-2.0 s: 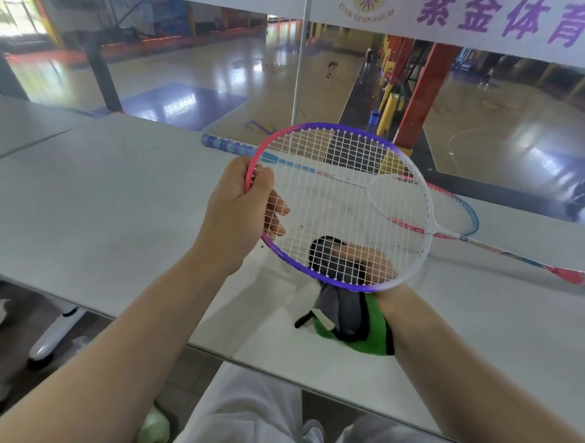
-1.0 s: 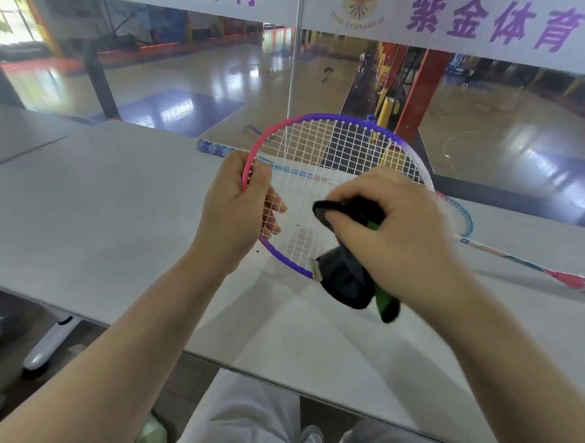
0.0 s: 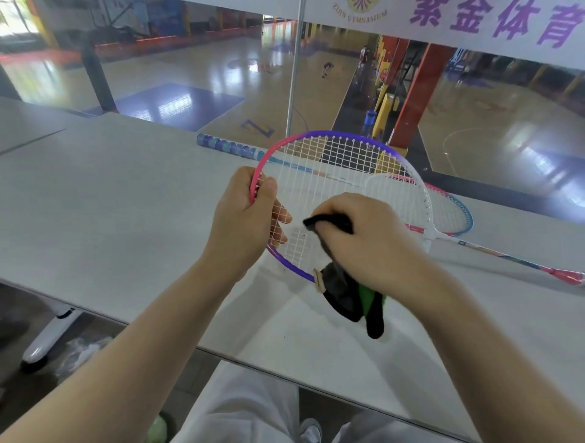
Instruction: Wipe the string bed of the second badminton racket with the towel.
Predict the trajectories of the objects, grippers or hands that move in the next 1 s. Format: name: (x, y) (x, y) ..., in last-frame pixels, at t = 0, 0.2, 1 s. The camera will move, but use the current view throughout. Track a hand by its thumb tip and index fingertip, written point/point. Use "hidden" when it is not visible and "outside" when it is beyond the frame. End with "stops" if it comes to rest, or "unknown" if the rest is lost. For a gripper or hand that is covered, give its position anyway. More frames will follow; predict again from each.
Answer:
green and gray towel with black trim: (349, 281) (357, 261) (346, 284)
right hand: (317, 216)/(303, 222) (348, 200)/(339, 192) (316, 227)/(304, 227)

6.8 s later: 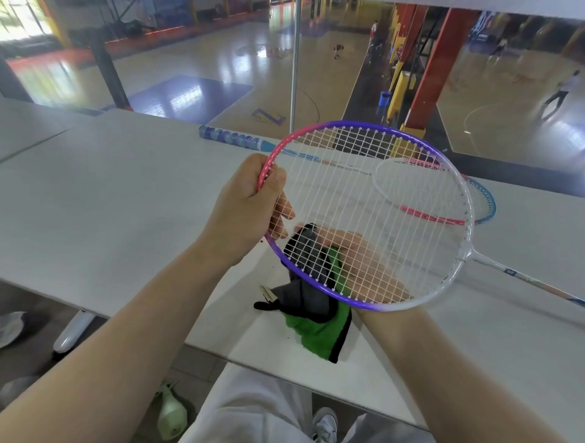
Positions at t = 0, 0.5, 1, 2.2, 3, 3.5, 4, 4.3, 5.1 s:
purple, pink and white badminton racket: (367, 214) (365, 215) (352, 189) (339, 202) (335, 205) (245, 158) (151, 109) (160, 116) (255, 157)
green and gray towel with black trim: hidden hidden hidden (337, 288) (343, 268) (388, 275) (334, 224) (248, 218) (239, 303)
left hand: (277, 167)/(281, 180) (275, 166)/(278, 183) (257, 132)/(269, 145) (252, 156)/(262, 168) (250, 162)/(259, 176) unknown

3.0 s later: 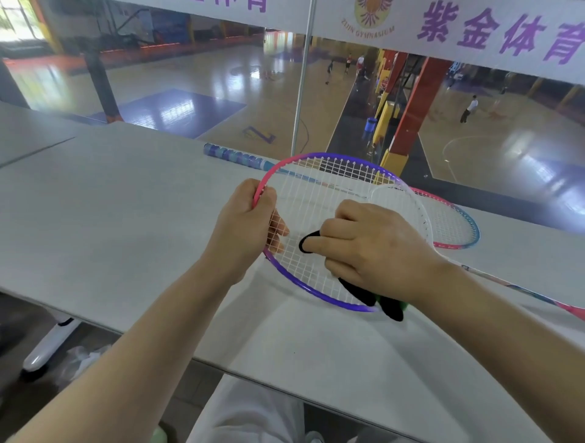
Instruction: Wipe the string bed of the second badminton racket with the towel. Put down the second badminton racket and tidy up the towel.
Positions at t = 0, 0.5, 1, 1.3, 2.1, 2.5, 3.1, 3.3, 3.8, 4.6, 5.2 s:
purple, pink and white badminton racket: (344, 228) (273, 192) (150, 130) (158, 135) (273, 187) (305, 186) (327, 128) (365, 131) (468, 197) (500, 276) (498, 308)
green and gray towel with black trim: (358, 288) (393, 295) (336, 245) (255, 236) (255, 319) stops
right hand: (323, 247)/(312, 245) (400, 250)/(389, 244) (343, 234)/(339, 222) (258, 222)/(241, 216) (443, 202)/(431, 213) (384, 176)/(393, 206) (394, 170)/(388, 174) (415, 176)/(404, 176) (431, 227)/(422, 230) (305, 326)/(283, 309) (338, 343)/(311, 327)

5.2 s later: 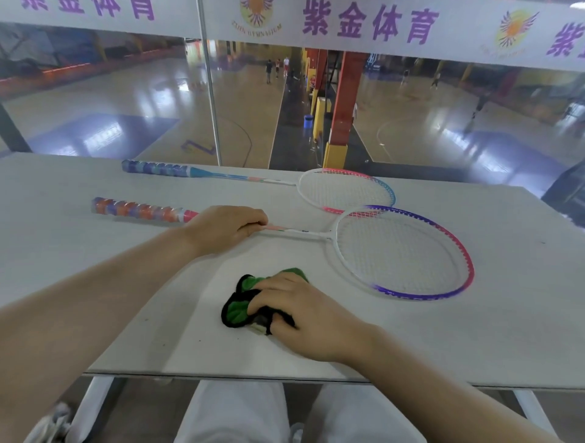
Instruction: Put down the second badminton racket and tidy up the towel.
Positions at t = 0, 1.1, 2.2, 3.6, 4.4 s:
purple, pink and white badminton racket: (403, 252) (357, 255) (335, 263) stops
green and gray towel with black trim: (256, 301) (166, 294) (59, 319) outside (47, 334)
left hand: (260, 223)/(262, 228) (226, 224)/(232, 220) (133, 302)/(138, 295) (44, 206)/(56, 216) (94, 283)/(80, 284)
right hand: (276, 318)/(251, 311) (210, 306)/(208, 272) (156, 285)/(162, 287) (109, 212)/(121, 214) (153, 283)/(146, 270)

